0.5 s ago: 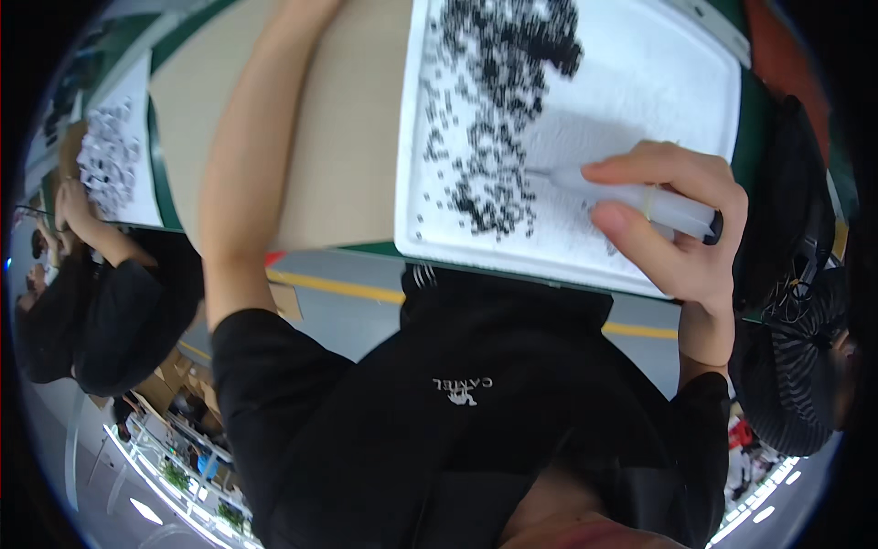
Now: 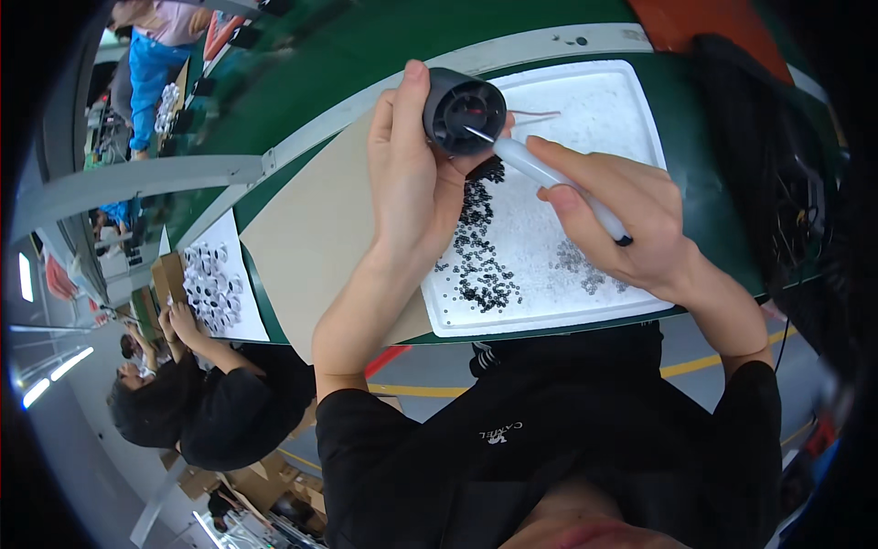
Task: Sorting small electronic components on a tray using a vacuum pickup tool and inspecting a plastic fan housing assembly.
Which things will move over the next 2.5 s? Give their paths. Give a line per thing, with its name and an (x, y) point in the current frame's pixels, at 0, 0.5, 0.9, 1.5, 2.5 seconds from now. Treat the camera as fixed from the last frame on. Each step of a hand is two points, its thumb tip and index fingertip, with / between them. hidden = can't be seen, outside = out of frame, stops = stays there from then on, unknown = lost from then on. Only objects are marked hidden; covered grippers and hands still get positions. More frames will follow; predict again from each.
white pen-shaped pickup tool: (554, 178) (545, 185) (542, 194) (551, 177) (695, 177)
black cylindrical fan housing with red wire: (461, 113) (471, 127) (477, 140) (480, 39) hidden
left hand: (405, 65)/(439, 93) (437, 83)/(447, 114) (454, 95)/(451, 130) outside/(488, 21) outside
right hand: (562, 187)/(539, 138) (550, 190)/(530, 146) (540, 196)/(526, 153) (588, 217)/(584, 161) (672, 186)/(718, 189)

